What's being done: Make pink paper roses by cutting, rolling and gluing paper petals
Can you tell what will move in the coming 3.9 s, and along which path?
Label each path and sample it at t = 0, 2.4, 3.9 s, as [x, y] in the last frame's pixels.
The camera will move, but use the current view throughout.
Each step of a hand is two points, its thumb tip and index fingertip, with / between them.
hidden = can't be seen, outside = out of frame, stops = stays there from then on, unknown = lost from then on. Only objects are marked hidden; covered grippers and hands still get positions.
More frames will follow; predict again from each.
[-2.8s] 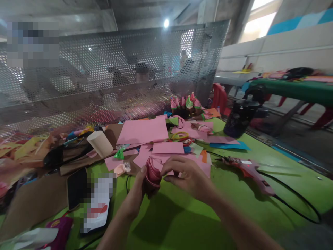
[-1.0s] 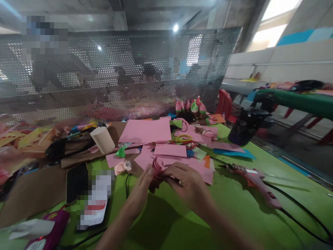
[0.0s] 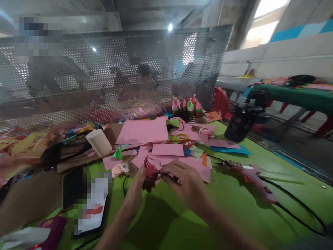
left hand: [145, 165]/[155, 175] [146, 165]/[153, 172] [154, 173]/[153, 169]

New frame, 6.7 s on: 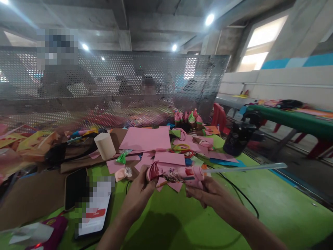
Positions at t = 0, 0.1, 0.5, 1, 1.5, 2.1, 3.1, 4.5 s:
pink hot glue gun: [187, 176] [187, 176] [188, 176] [187, 177] [188, 177] [188, 178] [249, 188] [249, 188]
left hand: [157, 176]/[156, 168] [157, 177]/[156, 168] [158, 177]/[156, 169] [158, 178]/[157, 169] [157, 178]/[158, 169] [158, 177]/[155, 169] [155, 179]/[154, 171] [157, 183]/[157, 181]
right hand: [185, 186]/[191, 193] [184, 185]/[195, 194] [185, 185]/[195, 194] [185, 187]/[198, 197] [185, 187]/[195, 196] [186, 188]/[195, 196] [248, 177]/[245, 175] [163, 181]/[161, 185]

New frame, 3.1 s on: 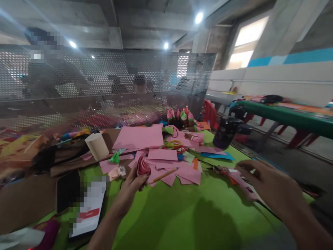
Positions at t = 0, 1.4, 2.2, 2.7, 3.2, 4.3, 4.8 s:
pink paper rose: [143, 168] [147, 170] [148, 170] [149, 169] [150, 170] [152, 170] [150, 168]
left hand: [147, 174]/[147, 167] [149, 178]/[150, 176] [150, 177]/[152, 172] [150, 177]/[152, 172] [151, 177]/[153, 172] [156, 178]/[154, 172] [149, 171]/[150, 170]
right hand: [233, 166]/[231, 165] [155, 176]/[153, 180] [158, 179]/[155, 181] [161, 175]/[157, 175] [158, 178]/[156, 179] [156, 174]/[155, 174] [160, 172]/[157, 173]

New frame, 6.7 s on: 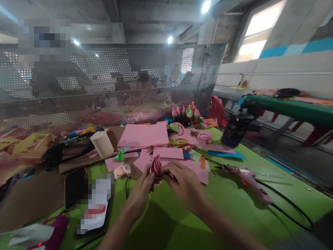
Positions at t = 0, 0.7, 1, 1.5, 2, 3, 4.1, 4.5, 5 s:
pink hot glue gun: [247, 177] [247, 177] [247, 177] [247, 177] [247, 177] [247, 177] [240, 174] [238, 173] [192, 174]
left hand: [154, 170]/[158, 170] [154, 170]/[157, 169] [155, 171]/[156, 168] [156, 172]/[157, 169] [156, 172]/[158, 169] [156, 172]/[156, 168] [153, 174]/[153, 169] [152, 171]/[154, 165] [153, 172]/[155, 166]
right hand: [164, 174]/[161, 177] [162, 179]/[156, 179] [160, 182]/[152, 181] [165, 175]/[160, 176] [164, 177]/[159, 179] [167, 177]/[161, 178] unknown

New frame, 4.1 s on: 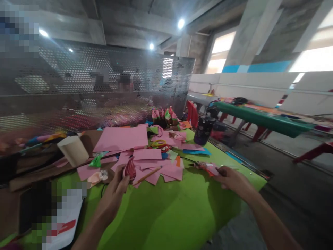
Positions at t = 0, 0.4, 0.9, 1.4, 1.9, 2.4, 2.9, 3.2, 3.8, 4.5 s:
pink hot glue gun: [201, 165] [199, 165] [162, 170] [156, 171] [156, 171] [157, 170] [157, 170] [157, 171] [158, 171] [164, 169]

